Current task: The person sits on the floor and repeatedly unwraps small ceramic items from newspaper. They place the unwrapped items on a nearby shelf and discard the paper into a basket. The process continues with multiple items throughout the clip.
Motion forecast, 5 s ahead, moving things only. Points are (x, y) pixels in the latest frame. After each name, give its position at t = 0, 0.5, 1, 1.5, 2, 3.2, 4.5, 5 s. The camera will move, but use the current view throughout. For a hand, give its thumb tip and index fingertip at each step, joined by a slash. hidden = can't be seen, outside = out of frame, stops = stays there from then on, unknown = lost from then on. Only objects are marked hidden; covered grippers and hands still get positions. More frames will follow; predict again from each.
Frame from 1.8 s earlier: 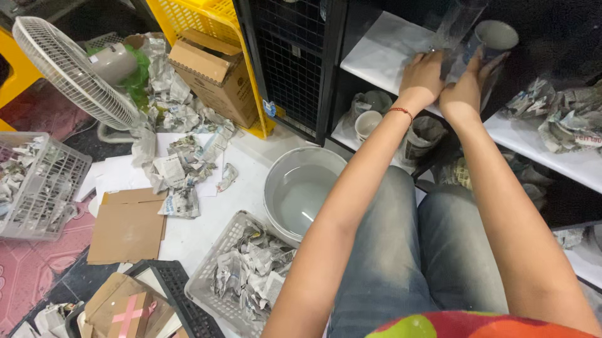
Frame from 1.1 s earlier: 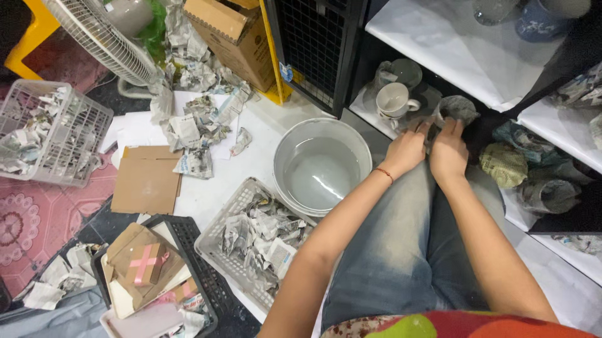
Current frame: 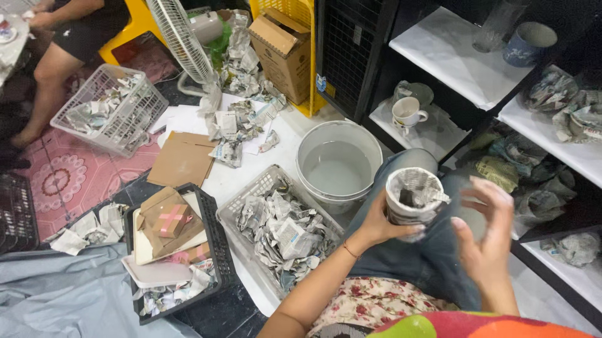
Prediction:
tall ribbed clear glass: hidden hidden hidden hidden hidden hidden (370, 151) (480, 38)
newspaper sheet with blue headline and black-and-white photo: (414, 197) (439, 218) (453, 240) (453, 235) (458, 220) (477, 209) (448, 158) (440, 121)
left hand: (417, 230)/(405, 187) (442, 251)/(426, 201) (447, 252)/(439, 220) (441, 244)/(428, 208) (438, 249)/(425, 202) (429, 192)/(435, 188) (382, 176)/(372, 138) (483, 72)/(465, 30)
right hand: (450, 215)/(467, 195) (465, 236)/(465, 229) (471, 260)/(488, 246) (498, 254)/(500, 240) (472, 238)/(488, 226) (508, 241)/(528, 216) (466, 167)/(475, 149) (457, 117)/(481, 79)

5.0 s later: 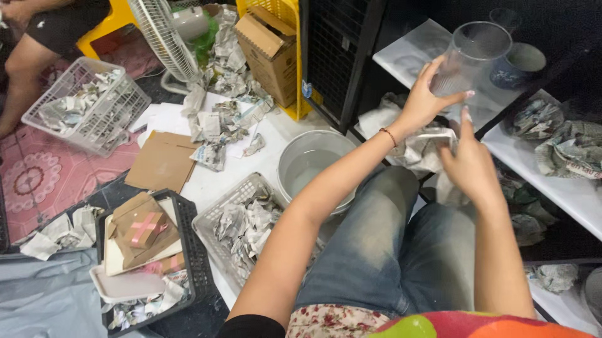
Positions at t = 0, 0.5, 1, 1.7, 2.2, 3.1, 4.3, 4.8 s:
tall ribbed clear glass: (468, 64) (464, 28) (447, 22) (464, 3) (460, 2) (462, 49) stops
newspaper sheet with blue headline and black-and-white photo: (423, 148) (423, 139) (392, 111) (408, 99) (412, 105) (424, 215) (420, 214) (422, 224)
left hand: (470, 98)/(453, 52) (464, 63)/(437, 23) (443, 46)/(424, 29) (451, 40)/(445, 18) (449, 40)/(429, 13) (418, 206)/(429, 210) (416, 234)/(429, 217) (411, 253)/(410, 240)
right hand: (440, 146)/(467, 107) (420, 99)/(440, 76) (415, 84)/(432, 61) (425, 77)/(437, 56) (431, 82)/(441, 61) (448, 220)/(419, 212) (555, 304)/(547, 284) (468, 284)/(539, 247)

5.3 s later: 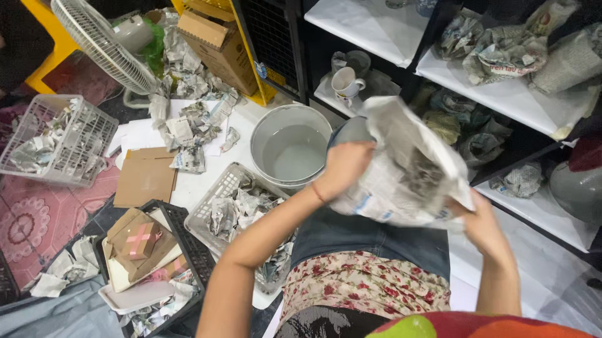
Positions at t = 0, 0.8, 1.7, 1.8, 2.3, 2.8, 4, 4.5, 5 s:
newspaper sheet with blue headline and black-and-white photo: (406, 169) (433, 185) (453, 190) (449, 191) (439, 192) (439, 191) (404, 171) (266, 166) (244, 198)
left hand: (364, 159)/(368, 153) (399, 159)/(401, 136) (422, 209)/(423, 203) (416, 206)/(417, 197) (413, 202)/(428, 194) (407, 219)/(420, 206) (372, 156)/(366, 153) (244, 179)/(243, 181) (227, 213)/(225, 213)
right hand: (450, 202)/(446, 188) (490, 225)/(470, 212) (484, 218)/(485, 209) (476, 203)/(475, 206) (452, 241)/(450, 220) (453, 242)/(456, 224) (440, 157)/(445, 158) (300, 157)/(290, 167) (262, 182)/(256, 184)

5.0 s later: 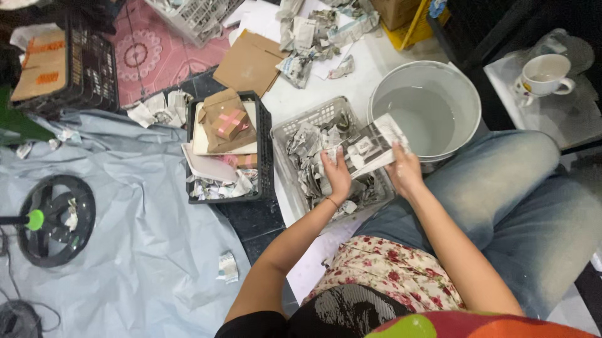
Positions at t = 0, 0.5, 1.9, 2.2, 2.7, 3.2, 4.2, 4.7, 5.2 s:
newspaper sheet with blue headline and black-and-white photo: (369, 148) (337, 177) (391, 190) stops
white ceramic bowl with colorful pattern: hidden hidden hidden hidden hidden outside (586, 245) outside outside
newspaper sheet with red headline and blue band: hidden hidden outside outside outside outside (569, 293) (567, 293) outside
left hand: (338, 150)/(333, 148) (308, 168)/(296, 178) outside outside outside (578, 207)/outside (565, 196)/(571, 199) (590, 207)/(564, 217) outside
right hand: (396, 143)/(385, 139) (385, 143)/(376, 144) outside outside outside outside outside outside outside

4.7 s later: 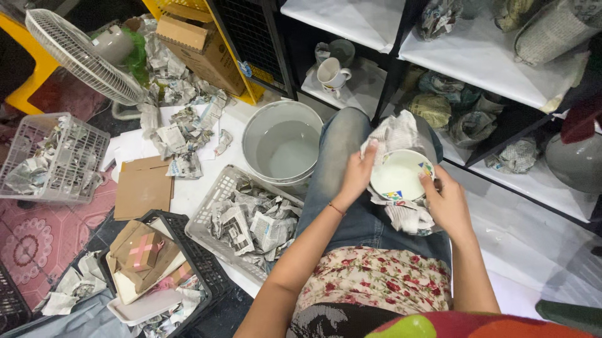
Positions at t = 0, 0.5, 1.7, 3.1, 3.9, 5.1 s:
white ceramic bowl with colorful pattern: (402, 176) (360, 46) outside stops
newspaper sheet with red headline and blue band: (406, 208) (353, 96) (328, 101) (417, 171) (406, 164) (416, 176)
left hand: (373, 148)/(374, 162) (317, 76)/(309, 46) (320, 86)/(314, 67) (413, 148)/(417, 147) (385, 155)/(393, 153) (403, 171)/(409, 155)
right hand: (422, 175)/(424, 171) (373, 64)/(368, 58) (379, 90)/(373, 90) (455, 186)/(468, 202) (430, 191)/(443, 157) (453, 163)/(472, 141)

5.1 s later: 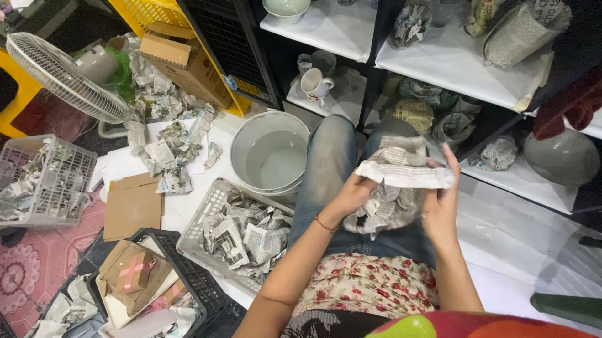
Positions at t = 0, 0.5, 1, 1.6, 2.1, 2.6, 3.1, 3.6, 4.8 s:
newspaper sheet with red headline and blue band: (395, 186) (405, 172) (399, 198) (416, 175) (418, 178) (416, 179) (422, 177) stops
left hand: (383, 181)/(388, 164) (390, 189)/(401, 171) (381, 178)/(390, 171) (396, 189)/(402, 156) (391, 177)/(413, 152) (380, 174)/(405, 161) (400, 184)/(410, 174) (396, 195)/(401, 188) (381, 176)/(362, 159)
right hand: (427, 173)/(444, 149) (427, 172)/(431, 155) (431, 175)/(421, 161) (465, 168)/(458, 159) (466, 186)/(465, 175) (457, 197)/(459, 189) (464, 199)/(468, 189) (462, 201)/(465, 193) (477, 200)/(481, 191)

